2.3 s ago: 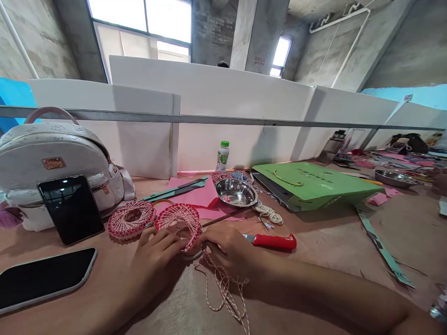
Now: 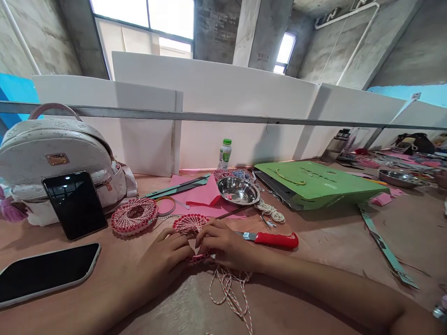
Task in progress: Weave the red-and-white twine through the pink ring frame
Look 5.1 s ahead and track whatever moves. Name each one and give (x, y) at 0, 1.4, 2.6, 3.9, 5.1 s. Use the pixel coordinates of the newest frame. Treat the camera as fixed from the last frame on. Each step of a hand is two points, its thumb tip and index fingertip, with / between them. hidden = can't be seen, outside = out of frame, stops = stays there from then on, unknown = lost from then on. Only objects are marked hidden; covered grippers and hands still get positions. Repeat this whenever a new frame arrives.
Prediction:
pink woven ring frame: (192, 236) (189, 231) (186, 228) (191, 227) (187, 220)
red-and-white twine: (229, 288) (230, 296) (228, 288) (221, 278) (193, 296)
left hand: (191, 255)/(190, 262) (195, 266)/(198, 257) (191, 258)/(197, 252) (183, 250)/(191, 247) (177, 249)/(186, 242)
right hand: (202, 259)/(202, 258) (205, 264)/(203, 265) (204, 250)/(202, 252) (208, 230)/(208, 231) (212, 223)/(207, 227)

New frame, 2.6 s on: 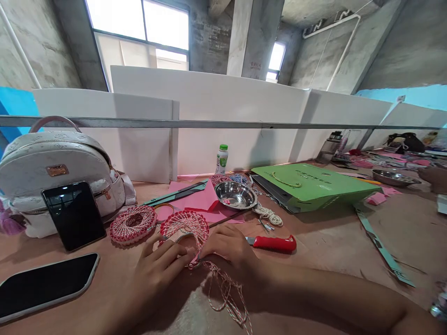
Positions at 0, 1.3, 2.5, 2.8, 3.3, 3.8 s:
pink woven ring frame: (184, 234) (189, 233) (185, 226) stops
red-and-white twine: (226, 293) (220, 284) (193, 303) (195, 306) (195, 301) (196, 299)
left hand: (190, 264)/(195, 258) (181, 256)/(189, 253) (175, 256)/(184, 248) (179, 255)/(187, 249) (177, 253)/(185, 248) (181, 251)/(185, 244)
right hand: (202, 256)/(200, 258) (206, 236)/(207, 237) (209, 228)/(205, 233) (193, 261)/(195, 262) (210, 221)/(208, 227) (211, 223)/(207, 231)

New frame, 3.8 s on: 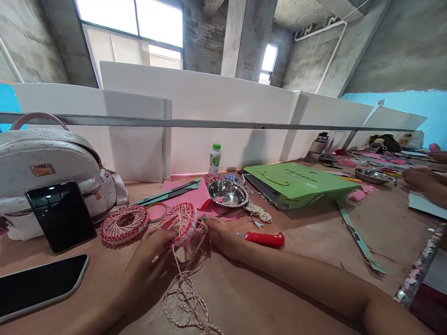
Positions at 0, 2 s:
red-and-white twine: (187, 293) (205, 279)
left hand: (173, 249)/(178, 241) (179, 249)/(188, 241)

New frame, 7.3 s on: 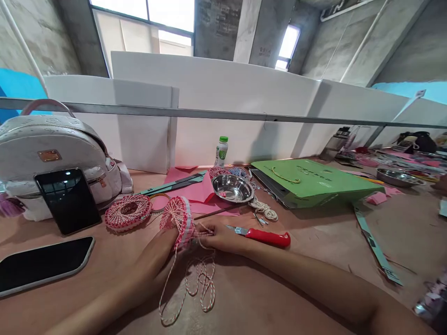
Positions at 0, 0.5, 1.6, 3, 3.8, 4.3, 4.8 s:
red-and-white twine: (196, 281) (203, 271) (201, 272) (198, 271) (197, 270) (197, 273) (198, 277)
left hand: (184, 250)/(190, 246) (187, 247)/(195, 246) (183, 243)/(191, 230) (182, 246)/(189, 236) (182, 247)/(186, 246) (182, 253)/(190, 253) (184, 250)/(189, 251)
right hand: (193, 241)/(195, 243) (197, 225)/(192, 215) (193, 247)/(190, 243) (200, 219)/(202, 223) (191, 248)/(190, 247) (192, 255)/(190, 254) (192, 260)/(193, 258)

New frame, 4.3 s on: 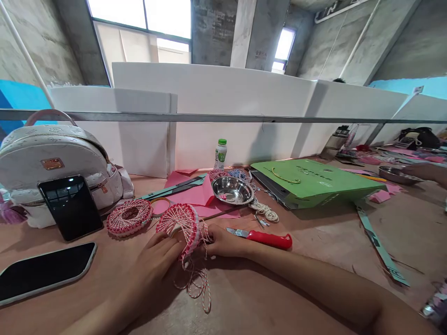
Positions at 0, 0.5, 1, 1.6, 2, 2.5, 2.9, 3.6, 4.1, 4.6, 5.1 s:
red-and-white twine: (197, 276) (199, 280) (201, 264) (199, 266) (199, 269) (207, 255) (207, 262) (210, 233) (202, 251) (212, 228) (206, 235)
left hand: (182, 257)/(190, 257) (184, 254)/(189, 254) (178, 249)/(186, 255) (183, 248)/(185, 257) (185, 254)/(190, 257) (184, 259)/(188, 264) (181, 250)/(189, 248) (181, 257)/(186, 253) (180, 251)/(187, 246) unknown
right hand: (192, 259)/(190, 257) (192, 264)/(193, 261) (209, 205)/(211, 214) (198, 228)/(197, 232) (193, 251)/(193, 256) (207, 210)/(207, 217) (195, 242)/(196, 245) (207, 208)/(207, 216) (193, 257)/(194, 259) (211, 209)/(210, 216) (196, 230)/(194, 231)

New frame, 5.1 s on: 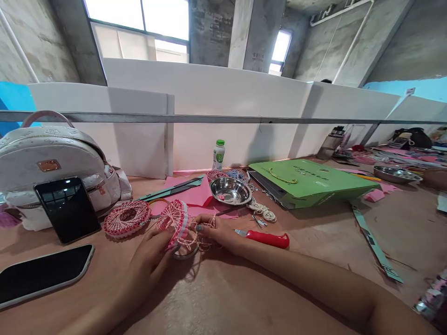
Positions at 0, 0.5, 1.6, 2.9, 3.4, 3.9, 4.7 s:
pink woven ring frame: (174, 222) (171, 228) (171, 224) hidden hidden (173, 236) (188, 251)
red-and-white twine: (204, 235) (203, 231) (208, 245) (204, 265) (198, 269) (201, 270) (219, 275)
left hand: (176, 246)/(182, 241) (169, 256)/(176, 253) (172, 245)/(173, 252) unknown
right hand: (194, 230)/(192, 231) (196, 228)/(196, 240) (190, 263)/(193, 261) (222, 264)/(214, 270) (213, 301)/(211, 300) (226, 320)/(224, 319) (216, 218)/(213, 219)

